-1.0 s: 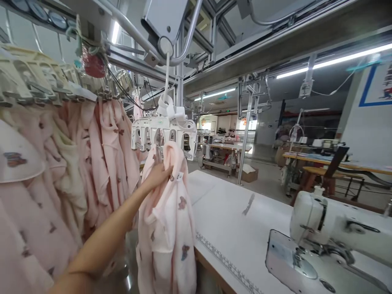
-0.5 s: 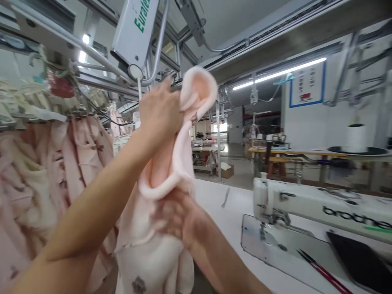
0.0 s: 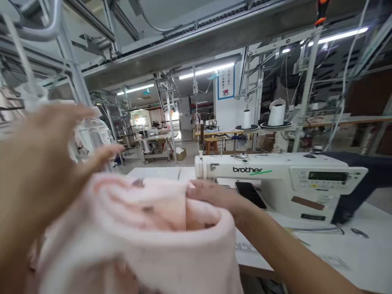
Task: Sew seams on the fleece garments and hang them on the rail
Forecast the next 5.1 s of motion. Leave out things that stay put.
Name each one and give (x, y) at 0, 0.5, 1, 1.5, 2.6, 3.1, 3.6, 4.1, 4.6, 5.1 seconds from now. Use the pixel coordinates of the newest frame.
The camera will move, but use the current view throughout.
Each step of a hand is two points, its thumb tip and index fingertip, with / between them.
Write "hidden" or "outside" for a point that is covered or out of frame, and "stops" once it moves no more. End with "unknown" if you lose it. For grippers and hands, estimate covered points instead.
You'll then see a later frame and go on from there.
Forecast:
pink fleece garment with bear print: (147, 241) (208, 229) (206, 225) (204, 227) (200, 220) (203, 223) (203, 223) (203, 227) stops
right hand: (184, 191)/(182, 196) (208, 206)/(211, 220) (210, 208)/(210, 212) (201, 208)/(204, 216) (205, 197)/(207, 204) unknown

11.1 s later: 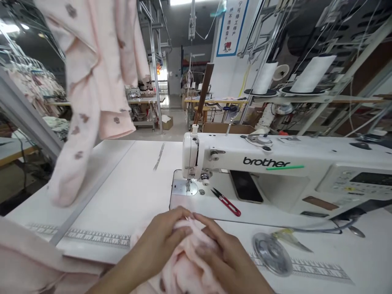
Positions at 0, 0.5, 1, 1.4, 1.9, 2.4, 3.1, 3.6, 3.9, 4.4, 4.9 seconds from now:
pink fleece garment with bear print: (183, 263) (187, 270) (196, 274) (184, 257) (186, 243) (185, 238) (187, 236) (185, 221) (185, 222) (185, 228) (186, 229)
left hand: (189, 231)/(196, 229) (184, 232)/(190, 234) (178, 235)/(191, 240) (176, 217)/(181, 211) (190, 199)/(188, 202) (184, 187)/(187, 187) (186, 185)/(186, 189) (185, 184)/(185, 187) (183, 185)/(185, 186) (184, 182)/(186, 184) (184, 181)/(186, 181)
right hand: (200, 241)/(192, 218) (196, 228)/(187, 232) (185, 230)/(188, 233) (190, 237)/(191, 230) (195, 203)/(196, 208) (196, 189)/(195, 194) (197, 187)/(197, 190) (198, 188)/(196, 190) stops

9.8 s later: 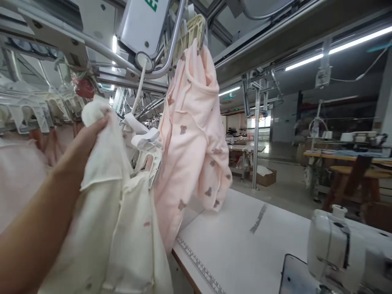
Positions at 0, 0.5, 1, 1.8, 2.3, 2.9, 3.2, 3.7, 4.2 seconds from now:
cream fleece garment: hidden (237, 249) outside outside outside outside outside outside outside

